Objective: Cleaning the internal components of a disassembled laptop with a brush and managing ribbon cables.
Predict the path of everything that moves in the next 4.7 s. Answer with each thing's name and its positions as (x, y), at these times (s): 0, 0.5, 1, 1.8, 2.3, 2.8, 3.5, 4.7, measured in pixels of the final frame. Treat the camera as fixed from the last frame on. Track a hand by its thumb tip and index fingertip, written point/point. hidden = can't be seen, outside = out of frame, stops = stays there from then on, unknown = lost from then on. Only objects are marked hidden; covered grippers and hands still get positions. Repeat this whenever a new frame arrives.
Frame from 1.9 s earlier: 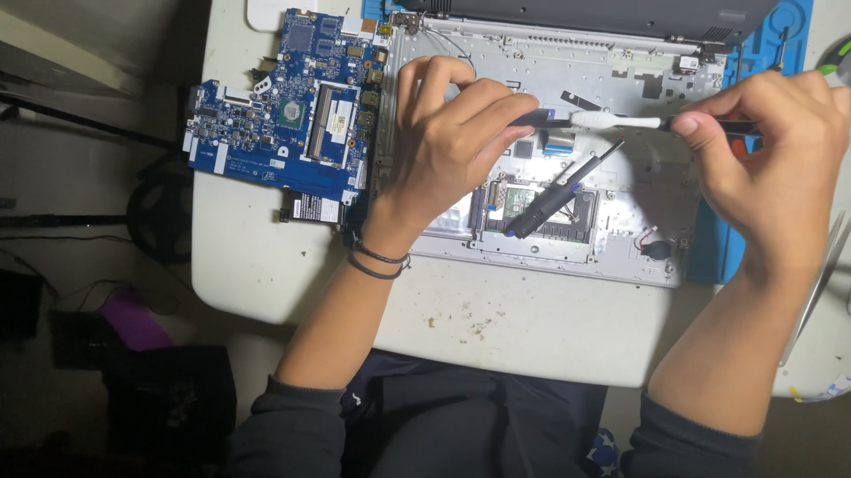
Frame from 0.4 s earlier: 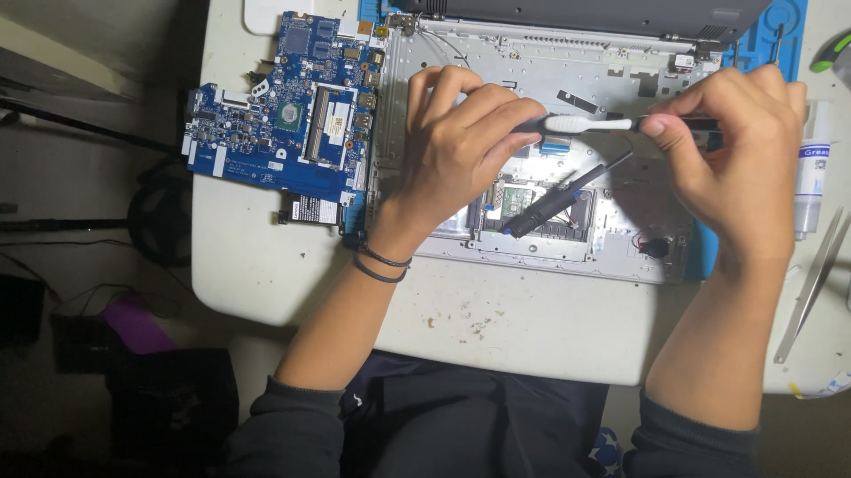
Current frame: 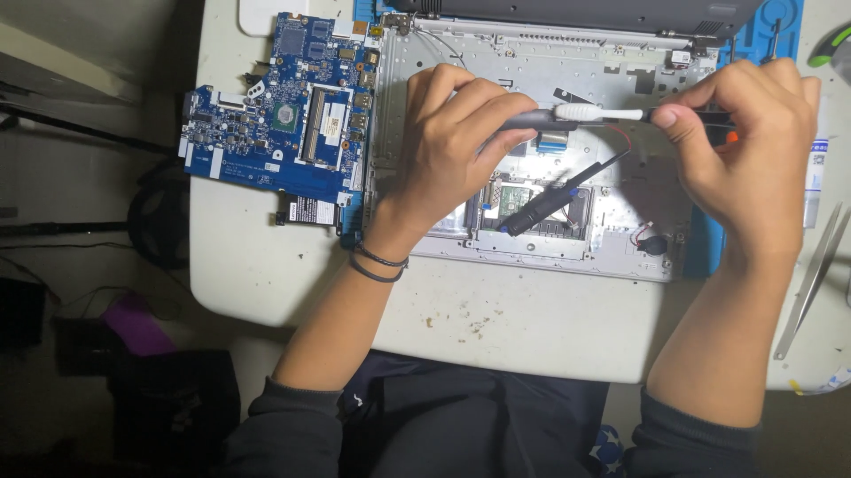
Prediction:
white and black toothbrush: (642, 116) (635, 118) (622, 122) (619, 123) (619, 128) (658, 98) (620, 125) (615, 119)
right hand: (652, 103)/(681, 125) (649, 106)/(669, 125) (632, 107)/(665, 125) (630, 110)/(665, 126) (635, 113)/(667, 128) (685, 83)/(686, 104) (594, 132)/(607, 116) (633, 105)/(665, 112)

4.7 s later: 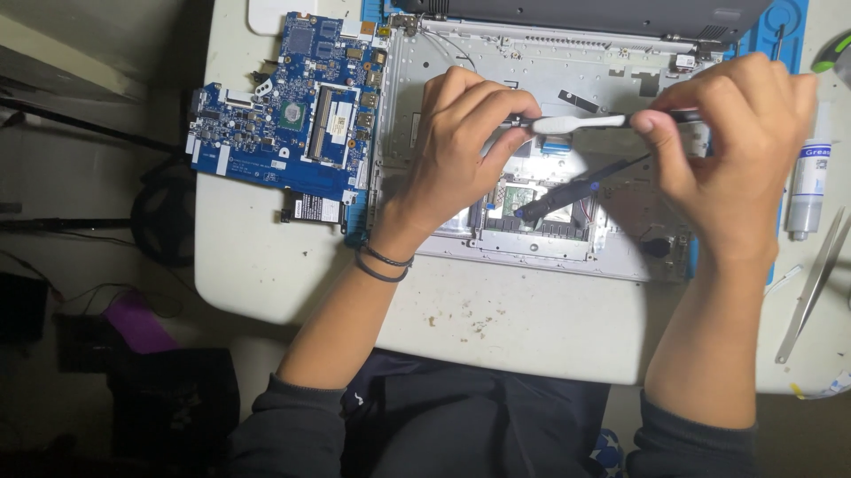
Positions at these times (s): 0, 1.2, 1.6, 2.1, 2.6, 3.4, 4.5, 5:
white and black toothbrush: (618, 121) (631, 119) (669, 111) (637, 116) (676, 93) (639, 103) (645, 118) (629, 124)
black laptop speaker module: (524, 122) (529, 124) (538, 117) (537, 121) (548, 120) (546, 126) (540, 116) (537, 124)
left hand: (534, 126)/(532, 119) (536, 130)/(533, 122) (537, 124)/(531, 119) (538, 129)/(531, 118) (538, 128)/(533, 119) (548, 143)/(541, 121) (538, 125)/(535, 107) (544, 138)/(544, 116)
right hand: (636, 107)/(668, 114) (653, 103)/(676, 114) (687, 88)/(712, 117) (663, 94)/(690, 120) (668, 100)/(678, 89) (645, 123)/(637, 103) (640, 114)/(660, 121) (633, 118)/(652, 121)

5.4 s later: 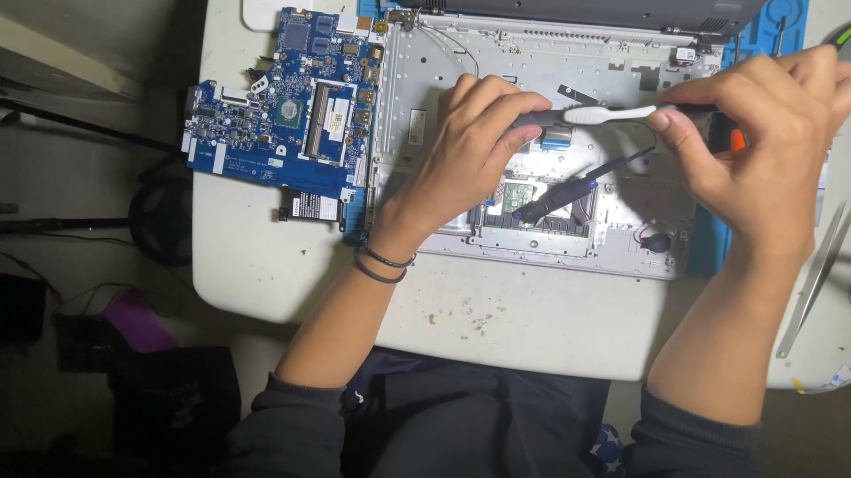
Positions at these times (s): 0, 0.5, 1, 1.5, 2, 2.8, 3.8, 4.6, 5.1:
white and black toothbrush: (649, 112) (624, 120) (631, 118) (655, 110) (644, 110) (626, 108) (649, 97) (661, 104) (677, 99)
left hand: (538, 131)/(547, 109) (532, 127)/(543, 109) (534, 123)/(540, 114) (538, 112)/(541, 112) (534, 109)/(541, 111) (531, 107)/(535, 109) (535, 118)/(536, 122) (520, 107)/(527, 117) (524, 108)/(525, 119)
right hand: (645, 107)/(667, 111) (628, 115)/(651, 113) (635, 108)/(661, 114) (654, 103)/(673, 111) (645, 102)/(668, 109) (630, 97)/(660, 108) (651, 90)/(672, 107) (667, 95)/(689, 108) (685, 97)/(701, 112)

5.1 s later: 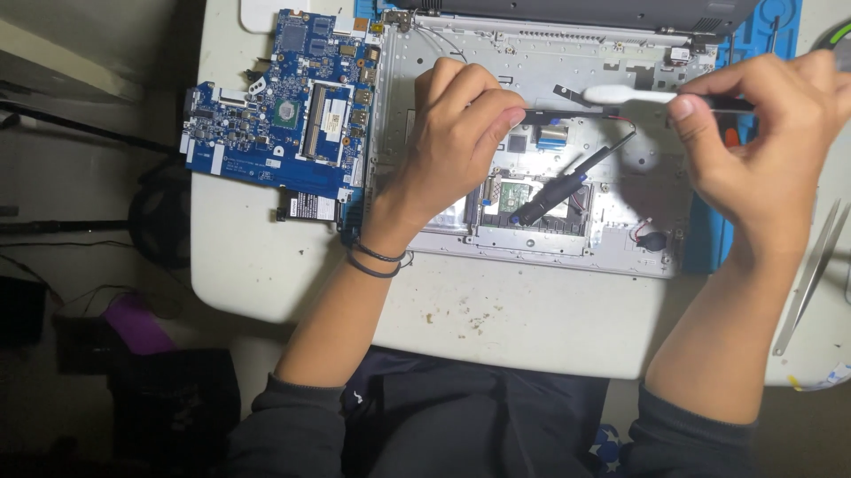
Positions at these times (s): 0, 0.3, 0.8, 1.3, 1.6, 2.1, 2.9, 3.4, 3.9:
white and black toothbrush: (669, 98) (660, 106) (654, 102) (646, 111) (633, 115) (638, 105) (588, 135) (597, 139) (622, 132)
left hand: (517, 107)/(518, 118) (514, 105)/(519, 116) (514, 110)/(513, 126) (509, 108)/(513, 123) (508, 106)/(513, 121) (512, 110)/(513, 127) (521, 118)/(518, 130) (542, 151)/(545, 106) (547, 141)/(547, 114)
right hand: (677, 96)/(693, 111) (667, 98)/(684, 115) (655, 91)/(673, 101) (649, 102)/(670, 114) (640, 103)/(665, 116) (639, 102)/(665, 111) (571, 135)/(590, 106) (596, 107)/(592, 119) (593, 123)/(602, 118)

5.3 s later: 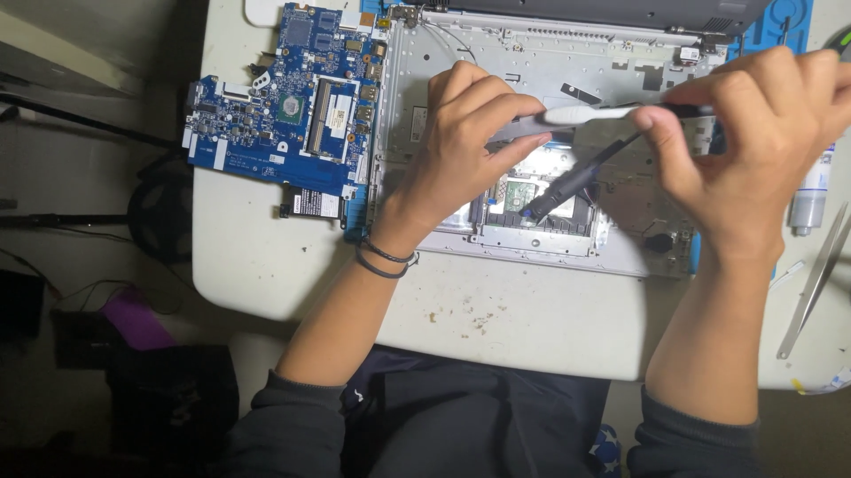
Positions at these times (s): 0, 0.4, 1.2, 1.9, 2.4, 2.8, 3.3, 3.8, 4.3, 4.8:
white and black toothbrush: (632, 113) (607, 133) (615, 121) (596, 106) (580, 111) (575, 122) (627, 110) (646, 92) (649, 113) (670, 92)
black laptop speaker module: (532, 126) (543, 127) (537, 113) (558, 114) (550, 113) (547, 118) (538, 111) (550, 113) (558, 119) (559, 105)
left hand: (553, 140)/(537, 118) (558, 149)/(544, 123) (539, 130)/(531, 122) (548, 133)/(526, 112) (549, 135)/(523, 116) (549, 141)/(528, 123) (539, 130)/(524, 118) (540, 132)/(525, 114) (542, 143)/(542, 114) (535, 118)/(532, 108)
right hand: (634, 100)/(680, 108) (574, 146)/(597, 103) (636, 104)/(644, 103) (608, 93)/(632, 106) (588, 101)/(623, 104) (584, 110)/(623, 107) (641, 93)/(674, 111) (644, 93)/(672, 92) (653, 116)/(629, 106) (632, 110)/(649, 88)

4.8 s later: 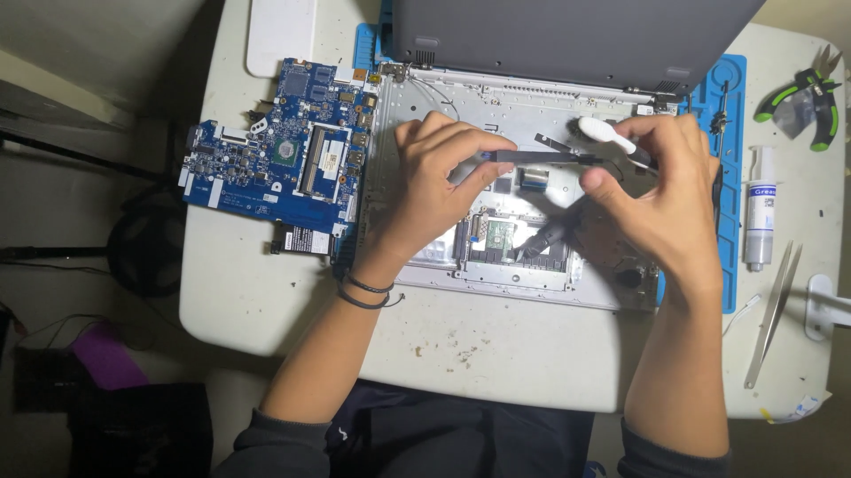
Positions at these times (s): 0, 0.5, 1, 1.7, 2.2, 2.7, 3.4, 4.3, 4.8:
white and black toothbrush: (630, 147) (568, 164) (602, 159) (606, 166) (607, 174) (577, 180) (577, 165) (597, 154) (575, 160)
black laptop speaker module: (535, 157) (531, 156) (521, 163) (526, 167) (535, 165) (531, 164) (514, 165) (514, 156) (501, 155)
right hand: (598, 163)/(613, 143) (578, 156)/(609, 166) (600, 153)/(645, 172) (604, 161)/(648, 179) (568, 183)/(579, 158) (562, 175)/(571, 157) (594, 160)/(607, 158) (624, 143)/(623, 162) (592, 148)/(596, 164)

